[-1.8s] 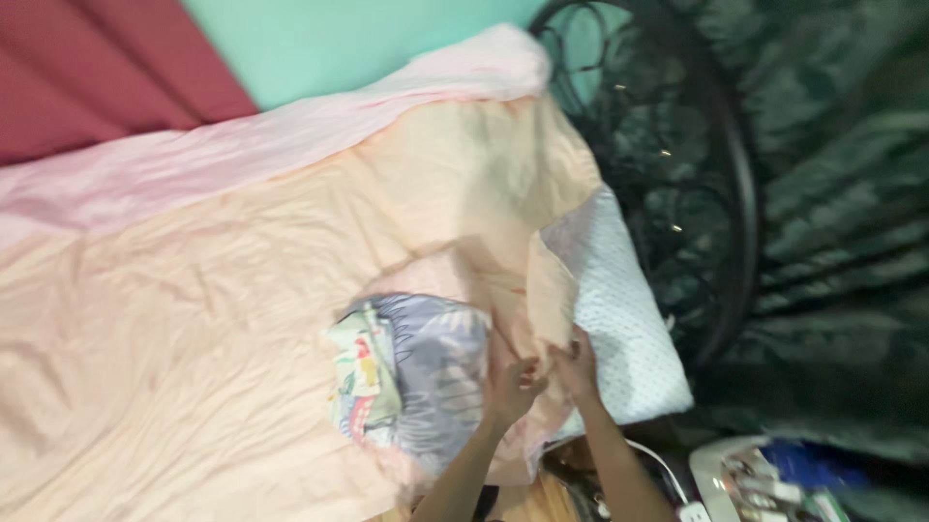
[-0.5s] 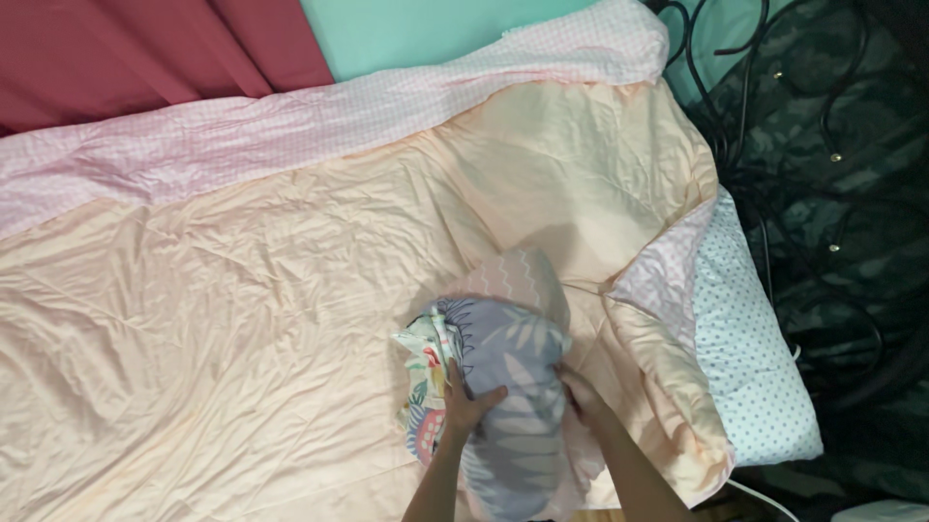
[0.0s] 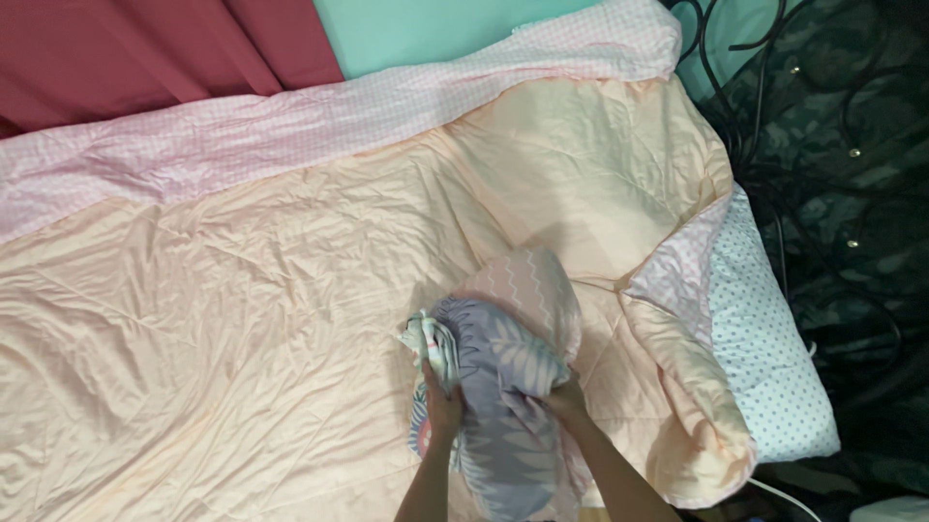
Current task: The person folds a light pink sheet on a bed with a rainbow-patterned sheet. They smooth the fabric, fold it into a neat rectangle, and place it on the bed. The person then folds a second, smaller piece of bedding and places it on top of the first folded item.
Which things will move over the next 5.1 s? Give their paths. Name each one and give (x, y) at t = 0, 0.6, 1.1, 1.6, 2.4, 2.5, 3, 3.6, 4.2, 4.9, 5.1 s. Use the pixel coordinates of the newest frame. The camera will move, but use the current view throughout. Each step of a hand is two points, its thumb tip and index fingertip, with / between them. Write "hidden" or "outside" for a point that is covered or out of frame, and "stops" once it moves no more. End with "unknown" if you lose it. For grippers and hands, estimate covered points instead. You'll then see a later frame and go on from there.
peach and pink checked blanket: (283, 304) (283, 304) (283, 304) (283, 304) (283, 304) (283, 304) (283, 304) (400, 245) (335, 285) (250, 356) (226, 362)
stack of pink, lavender and floral pillows: (501, 384) (500, 383) (671, 347) outside (793, 348) (788, 348) (807, 365) stops
left hand: (457, 381)/(422, 355) (455, 387)/(438, 353) (577, 332)/(570, 287) (820, 362)/(820, 294) (725, 369)/(738, 328) (722, 378)/(734, 334) (638, 386)/(624, 361) (639, 381)/(624, 373) (530, 383)/(530, 356) (462, 416)/(477, 392) (439, 418)/(455, 395)
right hand: (523, 389)/(563, 356) (529, 383)/(533, 367) (708, 338)/(715, 302) outside (811, 361)/(840, 343) (809, 365)/(854, 347) (720, 360)/(729, 350) (733, 389)/(723, 362) (719, 408)/(733, 364) (556, 411)/(514, 406) (552, 393)/(537, 377)

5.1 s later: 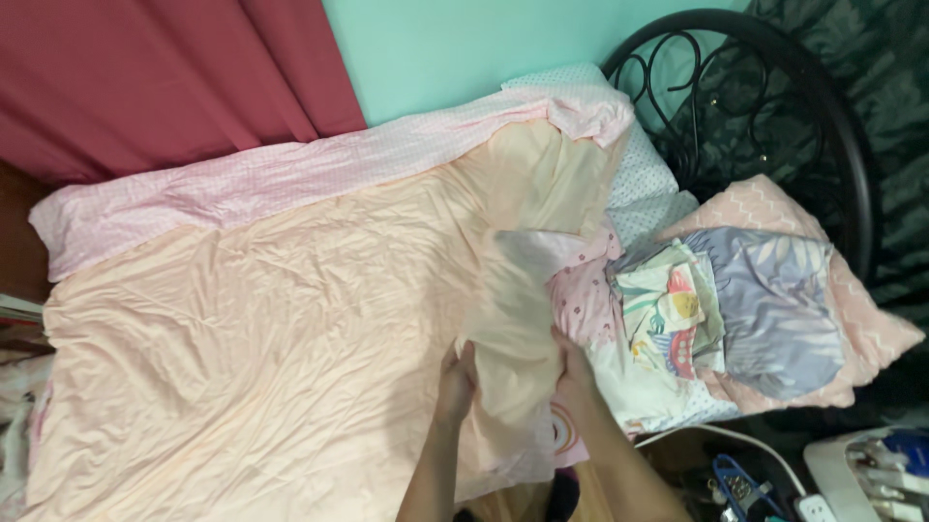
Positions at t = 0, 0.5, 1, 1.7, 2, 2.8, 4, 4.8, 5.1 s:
peach and pink checked blanket: (298, 312) (285, 331) (275, 344) (294, 324) (300, 322) (287, 328) (237, 369) (202, 366) (192, 370)
left hand: (468, 344)/(478, 329) (415, 372)/(414, 362) (403, 373)/(398, 364) (400, 391)/(400, 399) (421, 360)/(398, 338) (386, 415)/(387, 383) (297, 460)/(289, 438) (249, 451)/(231, 438) (245, 441)/(231, 425)
right hand: (554, 329)/(541, 323) (456, 368)/(460, 346) (484, 359)/(480, 356) (506, 280)/(508, 273) (444, 302)/(443, 288) (494, 294)/(503, 291) (385, 402)/(381, 389) (421, 398)/(427, 371) (401, 286)/(401, 275)

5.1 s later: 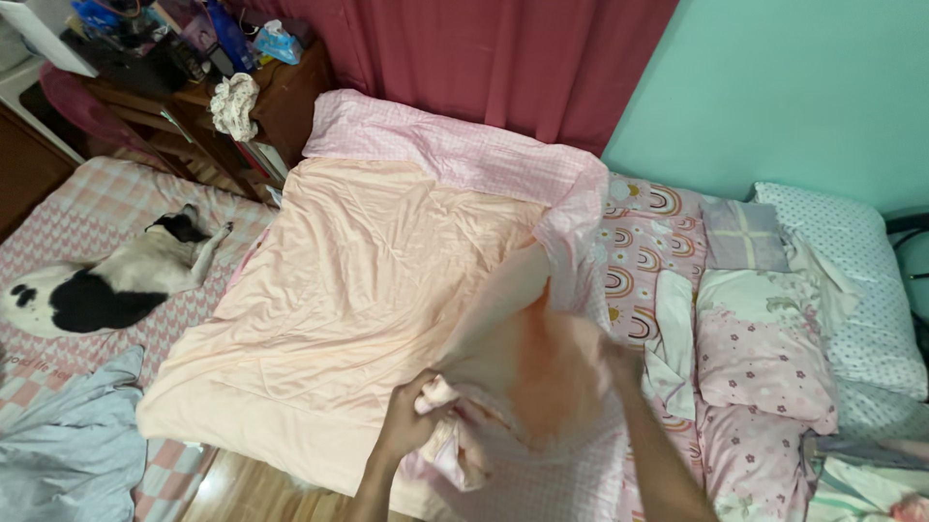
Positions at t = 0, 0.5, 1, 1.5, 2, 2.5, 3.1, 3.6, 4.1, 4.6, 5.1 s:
peach and pink checked blanket: (414, 304) (381, 320) (337, 334) (357, 337) (349, 335) (313, 340) (330, 322) (349, 324) (332, 321) (279, 331) (289, 320)
left hand: (451, 407)/(449, 386) (487, 428)/(496, 391) (408, 411)/(416, 395) (417, 360)/(417, 360) (430, 384)/(429, 362) (415, 413)/(421, 402) (355, 371)/(359, 355) (302, 341)/(303, 328) (249, 321)/(249, 307) (211, 296)/(214, 287) (236, 288)/(237, 281)
right hand: (598, 340)/(601, 329) (453, 303)/(438, 289) (392, 384)/(383, 341) (457, 360)/(452, 356) (463, 360)/(455, 355) (425, 415)/(431, 371) (490, 439)/(494, 431) (472, 437)/(474, 433) (524, 443)/(529, 441) (615, 479)/(614, 488) (485, 501)/(490, 496)

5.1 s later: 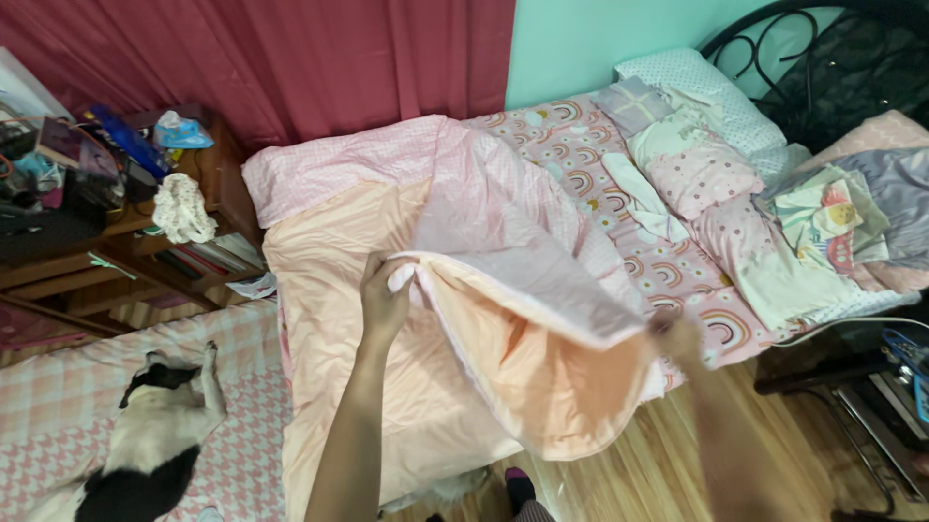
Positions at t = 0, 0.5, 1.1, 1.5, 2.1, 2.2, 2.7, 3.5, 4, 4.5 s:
peach and pink checked blanket: (436, 297) (456, 305) (468, 295) (473, 287) (472, 291) (469, 288) (459, 285) (473, 287) (448, 281) (423, 289)
left hand: (411, 272)/(414, 263) (450, 239)/(454, 228) (481, 202)/(476, 189) (471, 188)/(464, 173) (400, 236)/(392, 227) (391, 242)/(383, 233) (536, 300)/(529, 276) (472, 266)/(468, 261) (494, 294)/(489, 278) (489, 324)/(474, 303)
right hand: (646, 324)/(646, 319) (567, 415)/(568, 407) (544, 379)/(581, 358) (536, 356)/(542, 335) (671, 256)/(674, 248) (652, 259)/(654, 241) (539, 286)/(539, 271) (743, 276)/(746, 263) (576, 300)/(575, 259) (537, 303)/(520, 290)

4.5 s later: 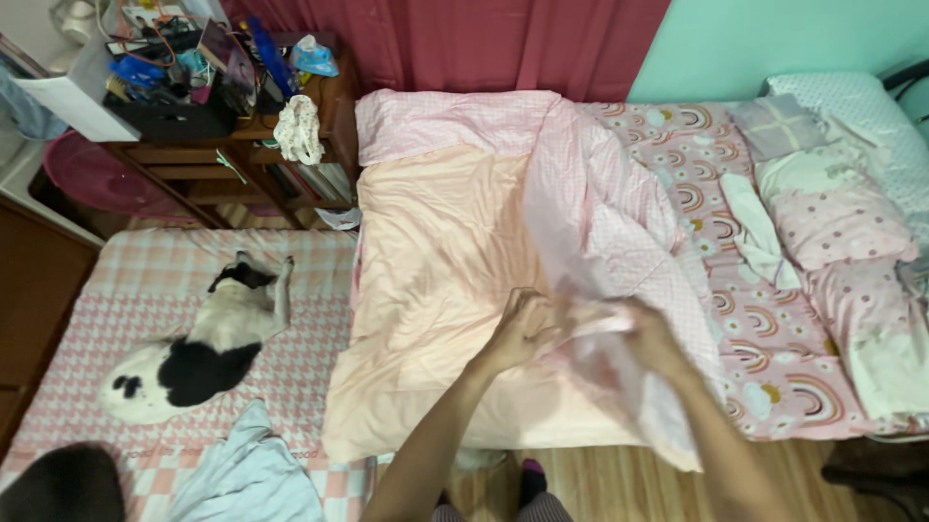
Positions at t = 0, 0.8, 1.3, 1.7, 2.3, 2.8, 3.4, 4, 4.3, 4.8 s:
peach and pink checked blanket: (501, 276) (560, 286) (612, 284) (620, 288) (625, 278) (598, 278) (603, 274) (640, 276) (633, 280) (625, 274)
left hand: (559, 334)/(550, 307) (766, 328)/(754, 289) (812, 331)/(804, 273) (761, 279)/(752, 273) (797, 324)/(785, 311) (731, 299)/(736, 292) (873, 342)/(859, 339) (879, 323)/(882, 310) (837, 331)/(844, 312) (764, 325)/(788, 294)
right hand: (616, 327)/(602, 308) (875, 314)/(861, 284) outside outside outside outside outside (890, 340)/(887, 322) (928, 328)/(926, 315) outside

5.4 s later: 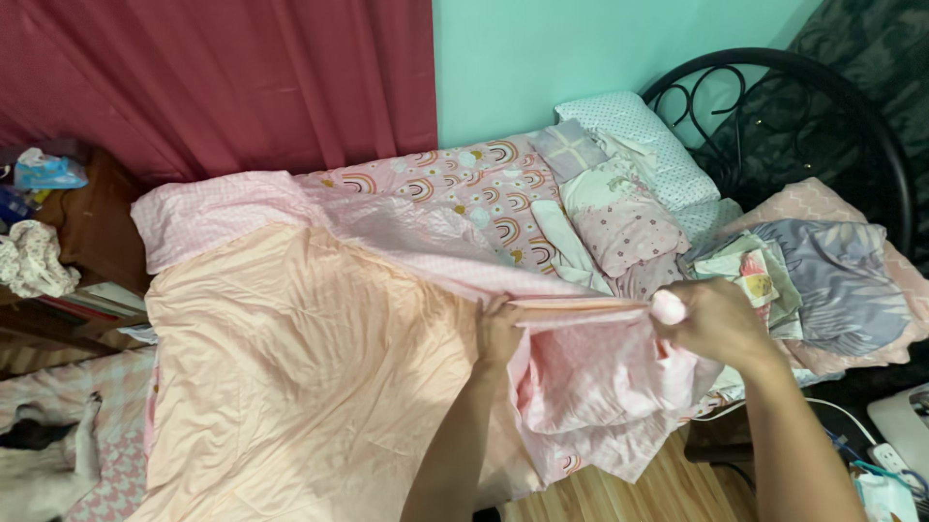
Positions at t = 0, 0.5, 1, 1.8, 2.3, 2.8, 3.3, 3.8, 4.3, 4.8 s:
peach and pink checked blanket: (370, 348) (374, 341) (370, 349) (355, 360) (355, 361) (354, 356) (351, 355) (357, 363) (354, 383) (350, 391)
left hand: (520, 326)/(525, 311) (495, 329)/(487, 320) (517, 317)/(510, 314) (524, 336)/(517, 323) (467, 358)/(470, 349) (464, 320)/(463, 314) (477, 293)/(477, 284) (542, 312)/(545, 306) (525, 319)/(526, 310) (502, 364)/(483, 347)
right hand: (657, 324)/(660, 316) (663, 271)/(676, 263) (661, 250)/(674, 250) (540, 331)/(536, 313) (571, 304)/(568, 290) (570, 312)/(572, 299) (633, 270)/(650, 270) (640, 274)/(659, 277) (539, 339)/(519, 289) (527, 316)/(530, 306)

